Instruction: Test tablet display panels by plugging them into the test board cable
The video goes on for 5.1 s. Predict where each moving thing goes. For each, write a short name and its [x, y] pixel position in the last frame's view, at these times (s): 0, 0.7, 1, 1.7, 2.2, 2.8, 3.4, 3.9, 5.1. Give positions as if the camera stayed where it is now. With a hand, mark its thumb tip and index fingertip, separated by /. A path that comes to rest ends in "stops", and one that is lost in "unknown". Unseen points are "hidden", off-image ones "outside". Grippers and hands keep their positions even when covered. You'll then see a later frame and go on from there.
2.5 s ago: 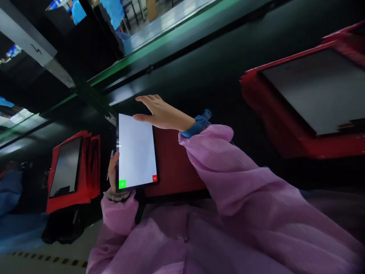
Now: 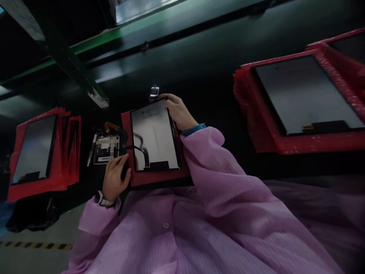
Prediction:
black test board ribbon cable: [135, 148] [128, 133] [127, 137] [129, 137] [136, 140] [136, 138] [127, 118] [128, 121] hidden
left hand: [129, 168]/[129, 155] [119, 132]/[124, 127] [121, 137]/[121, 136] [125, 137]/[125, 137] [125, 137]/[127, 136] [123, 136]/[125, 136] [106, 123]/[104, 122] [154, 170]/[143, 150] [153, 177]/[141, 155]
right hand: [165, 104]/[157, 97] [126, 141]/[133, 141] [131, 144]/[134, 143] [133, 143]/[132, 136] [154, 169]/[152, 168] [155, 168]/[153, 169] [167, 159]/[169, 151] [180, 157]/[180, 152] [183, 162]/[179, 150]

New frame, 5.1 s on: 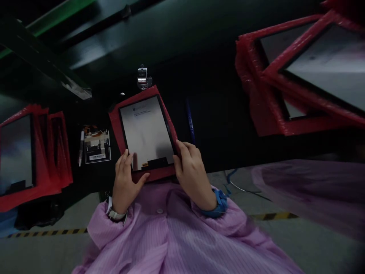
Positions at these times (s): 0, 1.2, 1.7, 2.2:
tablet display panel: [146, 133] [167, 165] [83, 162] [19, 159]
red bubble-wrap sleeve: [145, 137] [168, 197] [84, 183] [31, 174]
left hand: [148, 172]/[133, 151] [127, 190]/[134, 179] unknown
right hand: [177, 155]/[173, 141] [183, 187]/[177, 173] [152, 177]/[145, 163] [150, 179]/[144, 175]

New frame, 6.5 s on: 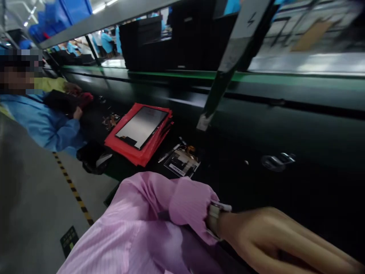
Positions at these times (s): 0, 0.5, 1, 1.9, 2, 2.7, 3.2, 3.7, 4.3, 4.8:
tablet display panel on red sleeve: hidden hidden outside outside [289, 211] [245, 190] [245, 193] [245, 197] stops
blue pen: hidden [328, 228] [328, 228] [328, 228] [328, 228] [328, 228] [350, 217] [286, 272] outside outside
blue pen cap: hidden hidden hidden hidden hidden hidden hidden [245, 239] [245, 267] [205, 192]

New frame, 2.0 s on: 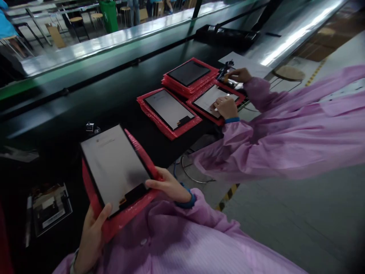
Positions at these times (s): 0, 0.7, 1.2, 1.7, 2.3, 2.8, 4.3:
tablet display panel on red sleeve: [116, 169] [105, 178] [106, 180] [109, 182] stops
blue pen: [134, 151] [134, 151] [127, 144] [135, 203] [144, 204] [158, 164] [132, 179]
blue pen cap: hidden hidden hidden [118, 217] [130, 231] [87, 222] [92, 215]
left hand: [110, 201]/[105, 192] [110, 215]/[98, 200] [110, 216]/[100, 202] [113, 221]/[116, 212] [127, 233]/[137, 237] [83, 227]/[95, 217] [93, 214]/[94, 208]
right hand: [145, 183]/[142, 175] [133, 175]/[133, 170] [132, 157]/[133, 160] [129, 204]/[134, 204] [123, 210]/[139, 220] [138, 166]/[140, 169] [115, 184]/[120, 182]

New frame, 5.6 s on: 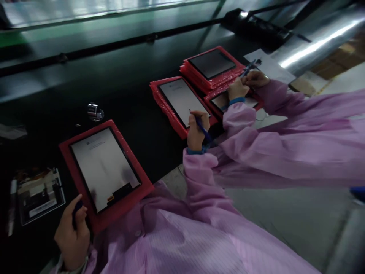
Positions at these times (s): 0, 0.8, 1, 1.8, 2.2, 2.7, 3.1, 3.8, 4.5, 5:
blue pen: [202, 129] [153, 173] [157, 174] [118, 124] stops
blue pen cap: [77, 209] [120, 205] [119, 204] hidden hidden hidden hidden hidden hidden hidden
left hand: [80, 208]/[80, 195] [122, 212]/[127, 187] [121, 212]/[122, 183] [67, 174]/[61, 168] [59, 164]/[55, 158] [55, 167]/[51, 154] [55, 167]/[49, 153] [39, 164]/[29, 153] [57, 177]/[52, 168] [53, 174]/[53, 164]
right hand: [192, 115]/[189, 115] [124, 182]/[116, 184] [121, 188]/[105, 184] [125, 128]/[112, 125] [110, 138]/[105, 134] [109, 145]/[105, 139] stops

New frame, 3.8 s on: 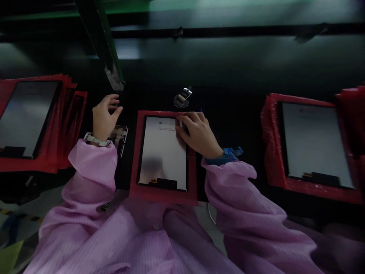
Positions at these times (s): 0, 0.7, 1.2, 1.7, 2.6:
black test board ribbon cable: hidden [122, 122] [124, 119] [128, 111] [143, 135]
left hand: [120, 109]/[118, 97] [123, 127]/[123, 118] [122, 123]/[125, 115] [117, 109]/[117, 104] [125, 158]/[130, 155]
right hand: [178, 126]/[175, 121] [179, 126]/[175, 121] [178, 126]/[175, 120] [175, 123]/[176, 102] [150, 162]/[157, 157]

